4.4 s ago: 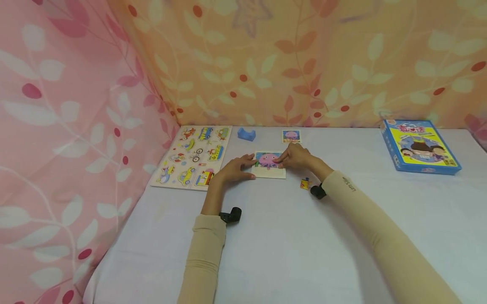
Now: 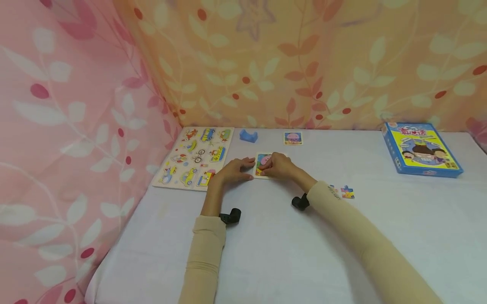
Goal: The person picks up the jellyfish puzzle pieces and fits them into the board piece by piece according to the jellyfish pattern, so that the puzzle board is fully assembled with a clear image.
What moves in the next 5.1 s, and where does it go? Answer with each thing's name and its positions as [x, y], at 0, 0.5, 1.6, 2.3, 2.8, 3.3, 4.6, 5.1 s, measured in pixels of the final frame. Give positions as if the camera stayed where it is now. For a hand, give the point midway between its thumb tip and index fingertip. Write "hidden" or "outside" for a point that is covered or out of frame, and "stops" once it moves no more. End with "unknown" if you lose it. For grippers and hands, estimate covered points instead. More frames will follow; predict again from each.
orange and pink jigsaw piece: [329, 190] [329, 190] [329, 190] [330, 189] [301, 177] [268, 172] stops
right hand: [260, 171] [259, 170] [335, 191] [337, 193] [307, 177] [277, 170] [274, 173] [266, 173]

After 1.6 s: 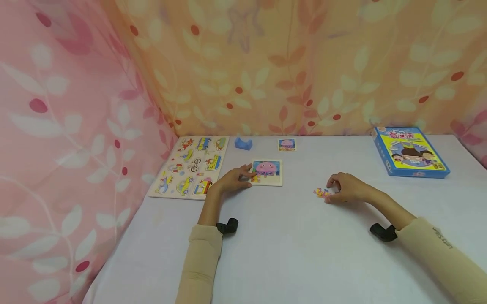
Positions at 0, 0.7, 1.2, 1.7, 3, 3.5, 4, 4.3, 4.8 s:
orange and pink jigsaw piece: [321, 193] [322, 193] [294, 181] [262, 177] stops
right hand: [328, 194] [331, 196] [301, 181] [271, 176] [269, 178] [261, 179] [262, 175] [272, 170] [324, 171]

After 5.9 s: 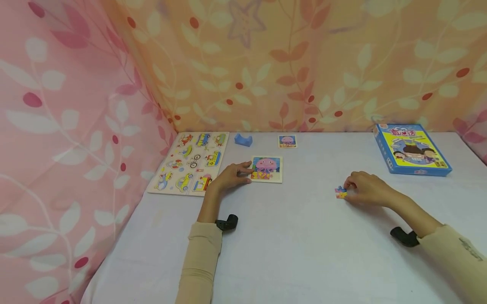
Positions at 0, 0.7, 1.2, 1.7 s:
yellow and pink jigsaw piece with a blue tab: [341, 193] [285, 177] [272, 175] [273, 176]
right hand: [346, 195] [290, 178] [273, 177] [273, 176]

